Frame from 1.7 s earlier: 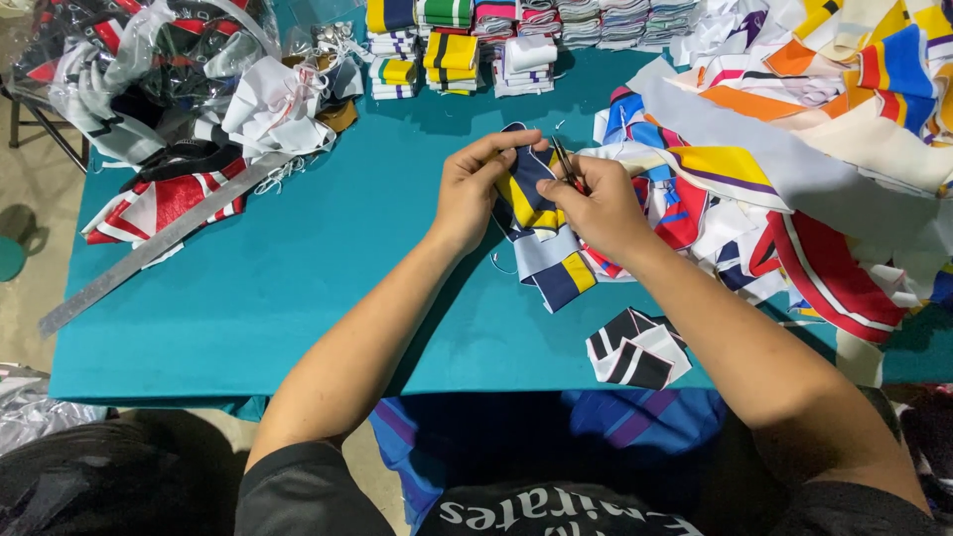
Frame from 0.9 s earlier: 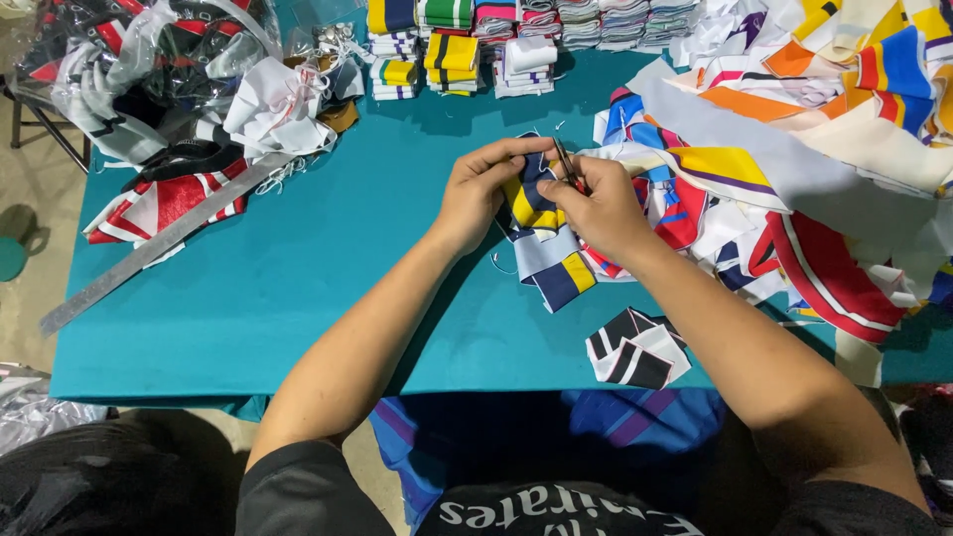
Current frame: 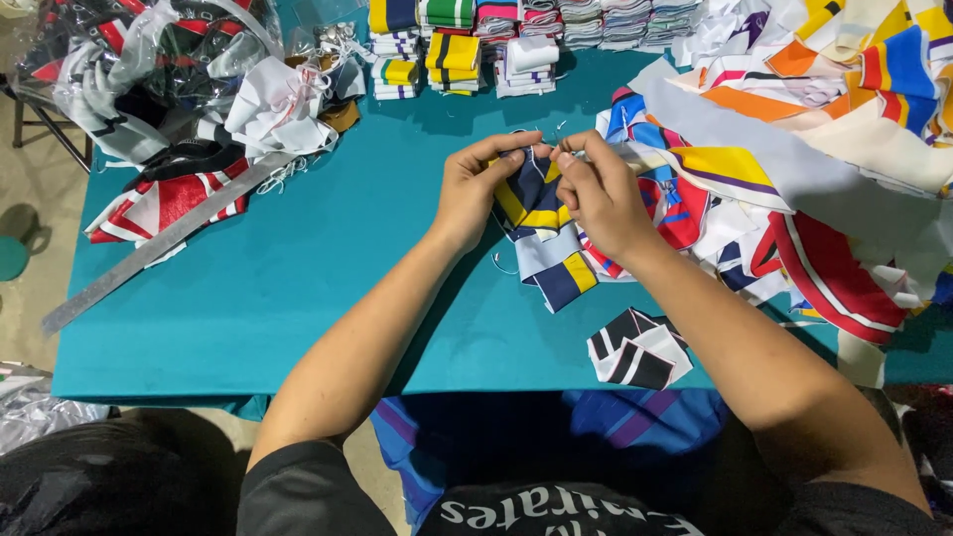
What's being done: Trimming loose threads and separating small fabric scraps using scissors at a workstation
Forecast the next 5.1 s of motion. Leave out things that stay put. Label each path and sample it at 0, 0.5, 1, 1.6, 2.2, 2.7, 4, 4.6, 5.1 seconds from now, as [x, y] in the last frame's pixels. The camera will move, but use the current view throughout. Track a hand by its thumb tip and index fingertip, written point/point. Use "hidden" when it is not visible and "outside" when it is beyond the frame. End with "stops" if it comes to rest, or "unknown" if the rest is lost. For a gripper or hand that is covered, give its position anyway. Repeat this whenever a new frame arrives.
thread snips with black blades: [569, 155] [629, 146] [587, 143] [581, 162] [599, 163] [610, 151] [591, 159] [583, 165] [575, 167]
navy fabric strip with yellow stripe: [533, 191] [538, 188] [535, 189] [536, 184] [540, 179] [519, 160] [532, 185] [543, 197] [537, 200]
navy fabric strip with yellow stripe: [552, 265] [552, 265] [552, 265] [552, 265] [548, 257] [533, 257] stops
left hand: [518, 153]/[535, 132] [519, 163]/[552, 148] [511, 149]/[533, 128] [523, 153]/[540, 118] [506, 149]/[524, 136] [474, 126]/[476, 147] [536, 149]/[526, 144] [538, 155]/[565, 136] [518, 146]/[541, 129]
right hand: [567, 157]/[550, 162] [613, 153]/[624, 139] [585, 143]/[561, 143] [546, 178]/[543, 176] [566, 157]/[570, 181] [583, 144]/[586, 172] [550, 157]/[546, 158] [550, 168]/[541, 168] [549, 164]/[543, 182]

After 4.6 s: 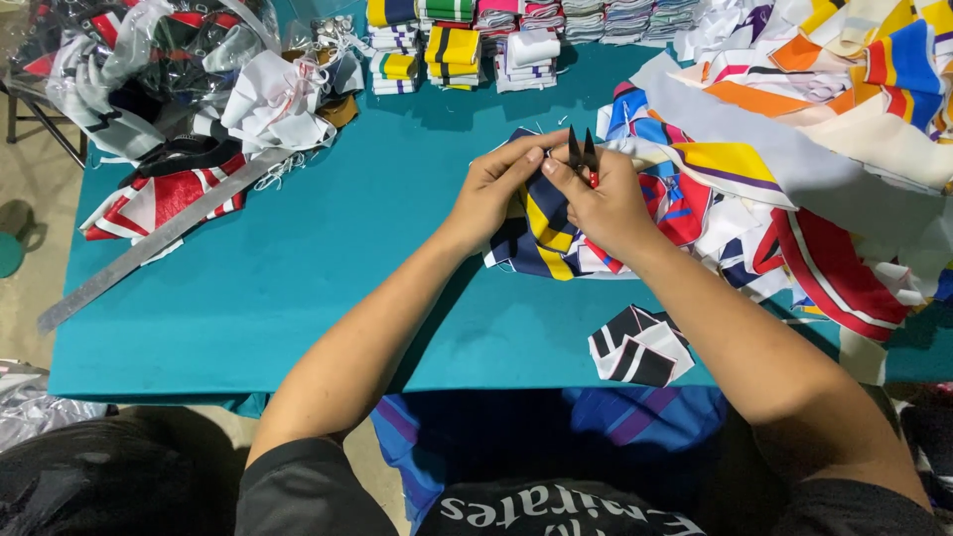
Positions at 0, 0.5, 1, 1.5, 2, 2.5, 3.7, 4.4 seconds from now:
thread snips with black blades: [584, 161] [576, 163] [580, 153] [583, 144] [586, 135] [574, 140] [551, 145] [546, 147]
left hand: [539, 151]/[566, 132] [518, 141]/[542, 125] [518, 142]/[542, 122] [520, 144]/[545, 126] [512, 155]/[546, 124] [523, 145]/[540, 121] [523, 138]/[528, 112] [519, 141]/[520, 112]
right hand: [551, 164]/[542, 164] [550, 160]/[544, 179] [629, 174]/[629, 177] [622, 180]/[626, 182] [588, 138]/[572, 153] [585, 143]/[560, 152] [567, 154]/[544, 148] [547, 163]/[542, 150]

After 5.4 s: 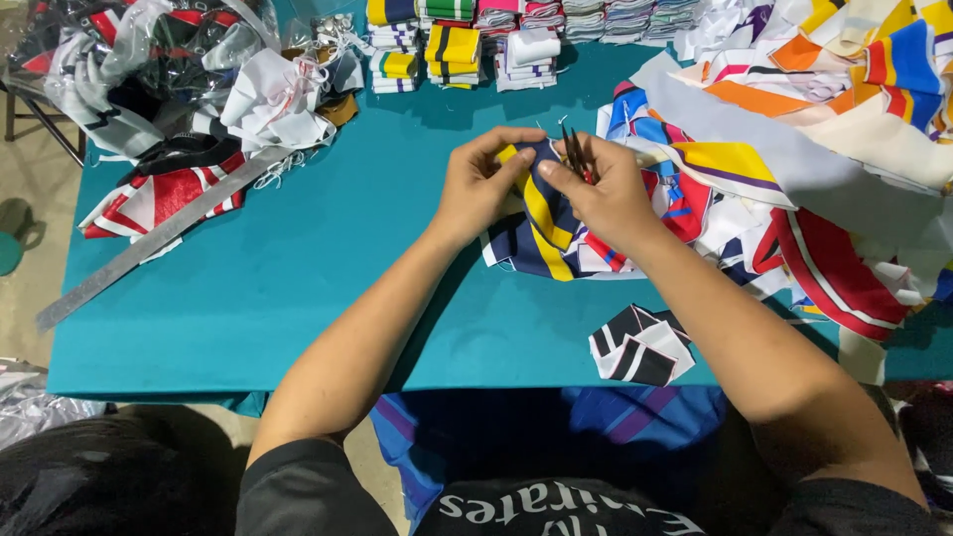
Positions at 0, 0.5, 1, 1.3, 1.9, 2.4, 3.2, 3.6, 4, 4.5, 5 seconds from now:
thread snips with black blades: [576, 158] [583, 170] [608, 137] [595, 149] [576, 160] [582, 162] [584, 164] [594, 161] [582, 168] [615, 151] [578, 169]
navy fabric strip with yellow stripe: [542, 191] [530, 174] [555, 155] [545, 161] [522, 157] [510, 150] [499, 146] [534, 168] [524, 174] [517, 162] [522, 169]
left hand: [532, 147]/[546, 125] [499, 129]/[500, 116] [535, 152]/[531, 197] [552, 155]/[548, 182] [495, 131]/[502, 167] [507, 121]/[504, 138] [499, 128]/[411, 71] [518, 146]/[529, 112] [492, 127]/[504, 100] [519, 147]/[529, 113] [522, 145]/[534, 113]
right hand: [543, 164]/[548, 161] [534, 173]/[545, 180] [574, 141]/[567, 148] [564, 156]/[552, 148] [543, 186]/[545, 165] [546, 181]/[545, 162] [563, 185]/[565, 194] [569, 174]/[567, 180] [562, 182]/[562, 194] [566, 152]/[568, 118] [542, 182]/[550, 170]

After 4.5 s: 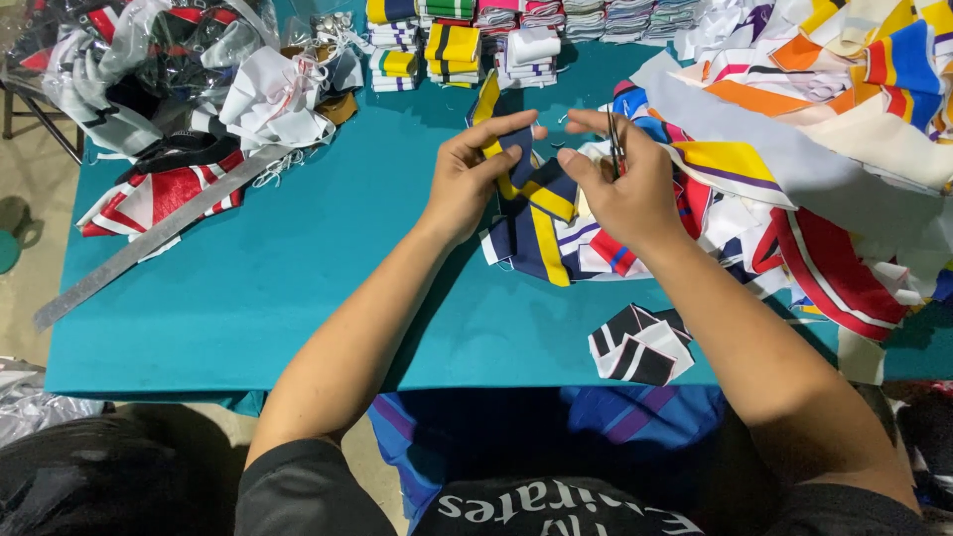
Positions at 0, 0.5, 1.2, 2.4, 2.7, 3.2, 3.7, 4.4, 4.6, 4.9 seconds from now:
thread snips with black blades: [616, 150] [579, 168] [586, 162] [623, 147] [613, 153] [591, 161] [582, 163] [573, 172] [575, 171] [585, 163]
navy fabric strip with yellow stripe: [518, 161] [523, 168] [525, 168] [570, 183] [567, 192] [545, 199] [530, 187] [526, 186] [535, 193] [536, 190]
left hand: [520, 146]/[530, 112] [523, 144]/[535, 112] [517, 150]/[523, 108] [568, 191]/[569, 107] [554, 169]/[569, 103] [523, 143]/[551, 109] [504, 138]/[527, 104] [491, 133]/[511, 101] [517, 137]/[538, 112] [511, 134]/[529, 118]
right hand: [567, 151]/[569, 117] [543, 181]/[551, 169] [543, 169]/[549, 158] [580, 134]/[573, 128] [563, 141]/[558, 138] [544, 163]/[544, 155] [545, 173]/[541, 166] [551, 188]/[543, 191] [555, 186]/[546, 189] [546, 168]/[551, 148]

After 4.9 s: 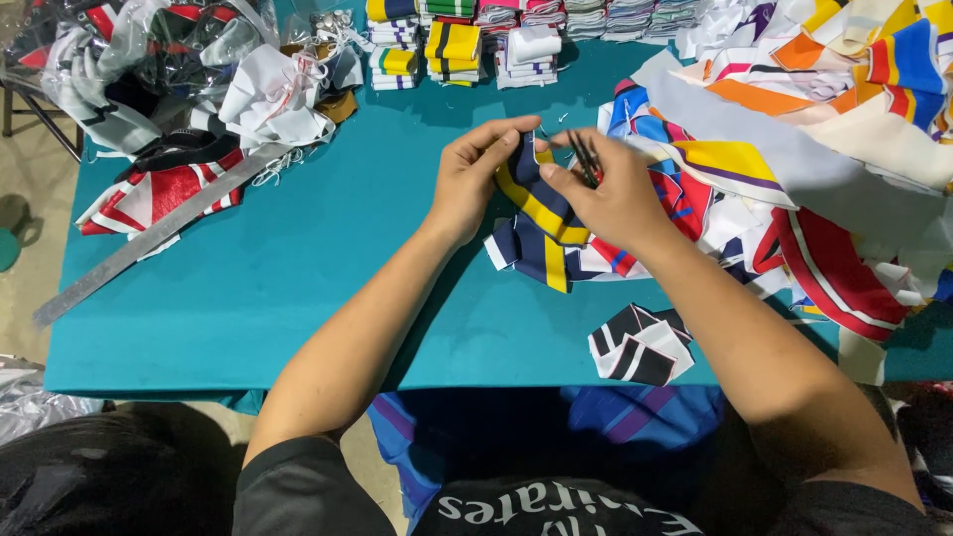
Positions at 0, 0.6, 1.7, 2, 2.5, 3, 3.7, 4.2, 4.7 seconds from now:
left hand: [511, 134]/[530, 117] [532, 158]/[556, 132] [533, 152]/[554, 122] [535, 148]/[561, 124] [520, 144]/[541, 117] [512, 140]/[533, 113] [516, 137]/[536, 109] [494, 132]/[519, 105] [505, 126]/[505, 102]
right hand: [546, 167]/[551, 148] [547, 160]/[557, 156] [544, 180]/[552, 190] [548, 185]/[550, 192] [548, 180]/[544, 188] [559, 172]/[551, 180] [544, 165]/[544, 163] [542, 177]/[546, 169] [547, 168]/[552, 170]

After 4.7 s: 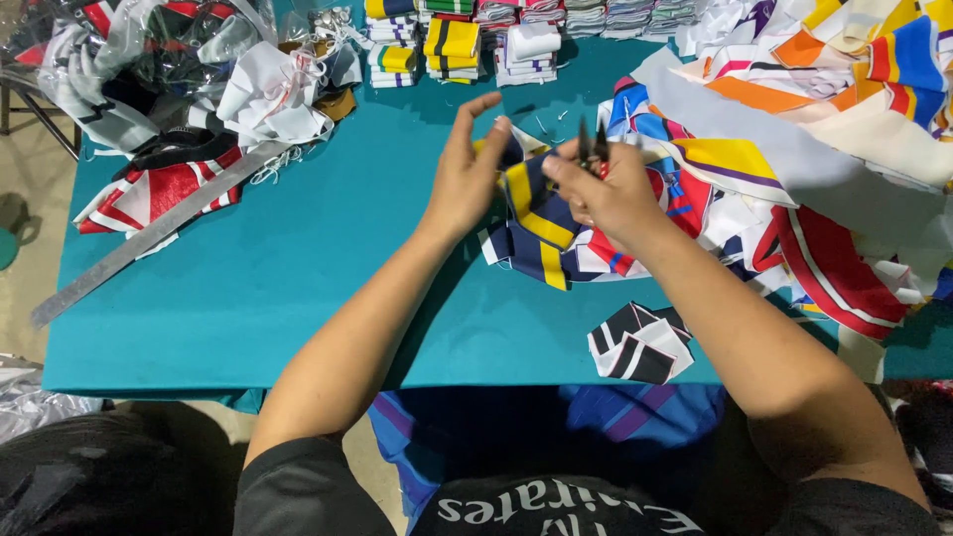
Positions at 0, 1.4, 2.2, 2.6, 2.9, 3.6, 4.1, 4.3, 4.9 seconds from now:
thread snips with black blades: [593, 152] [587, 154] [570, 149] [544, 147] stops
left hand: [504, 124]/[505, 100] [543, 149]/[565, 121] [520, 135]/[527, 110] [525, 137]/[517, 101] [536, 144]/[523, 102] [545, 151]/[535, 104] [541, 146]/[530, 103] [533, 141]/[524, 101] [541, 146]/[527, 103]
right hand: [547, 166]/[551, 168] [558, 163]/[548, 168] [568, 146]/[548, 160] [550, 158]/[535, 148] [550, 159]/[537, 151] stops

